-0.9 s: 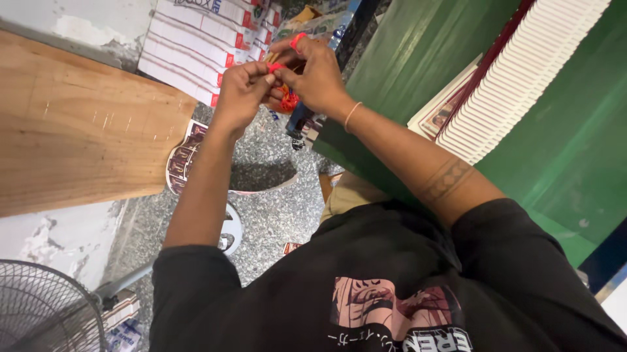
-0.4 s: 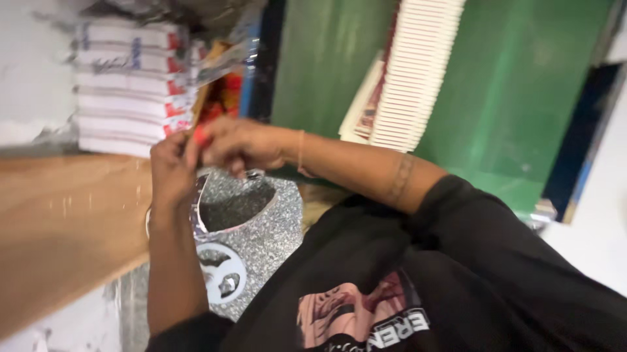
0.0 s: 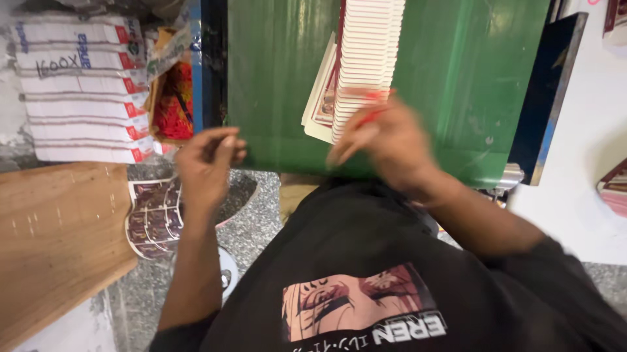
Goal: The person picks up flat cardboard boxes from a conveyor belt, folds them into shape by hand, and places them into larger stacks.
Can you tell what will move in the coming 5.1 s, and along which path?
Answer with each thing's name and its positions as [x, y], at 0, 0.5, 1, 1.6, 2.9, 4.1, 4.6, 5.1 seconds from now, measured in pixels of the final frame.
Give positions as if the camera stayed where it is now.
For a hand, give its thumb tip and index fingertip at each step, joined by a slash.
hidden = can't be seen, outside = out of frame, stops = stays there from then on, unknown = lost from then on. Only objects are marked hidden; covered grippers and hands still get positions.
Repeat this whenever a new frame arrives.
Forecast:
stack of flat maroon cartons: [364, 64] [362, 87] [366, 94] [378, 74] [513, 122] outside [457, 246] [494, 212]
red rubber band: [370, 115] [390, 101] [409, 82] [446, 46] [494, 129] outside [559, 8] [514, 83]
left hand: [234, 136]/[236, 129] [307, 112]/[299, 111] [319, 115]/[325, 107] [341, 98]/[324, 70] [400, 158]/[420, 105] outside [411, 167]/[417, 168] [363, 92]/[377, 92]
right hand: [359, 138]/[346, 102] [364, 101]/[360, 100] [380, 112]/[360, 102] [369, 80]/[414, 9] [418, 139]/[488, 80] outside [467, 256]/[406, 185] [476, 222]/[438, 148]

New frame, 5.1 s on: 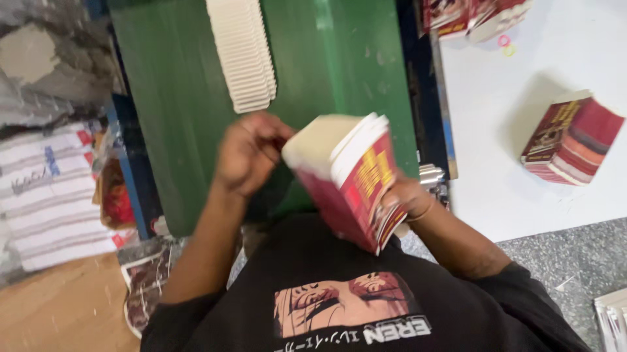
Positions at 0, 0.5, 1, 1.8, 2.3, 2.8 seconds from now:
stack of flat maroon cartons: [348, 181] [333, 180] [374, 127] [482, 101] [515, 113] [506, 110]
red rubber band: [373, 91] [367, 146] hidden hidden [554, 121] [541, 137]
loose flat maroon carton: [447, 16] hidden hidden hidden [446, 30] hidden
left hand: [261, 131]/[273, 128] [309, 192]/[337, 131] [358, 199]/[348, 178] [350, 161]/[353, 143] [419, 27]/[418, 25] unknown
right hand: [388, 201]/[348, 154] [350, 209]/[343, 148] [387, 151]/[366, 145] [496, 107]/[493, 104] [485, 117]/[544, 117] [477, 122]/[526, 122]

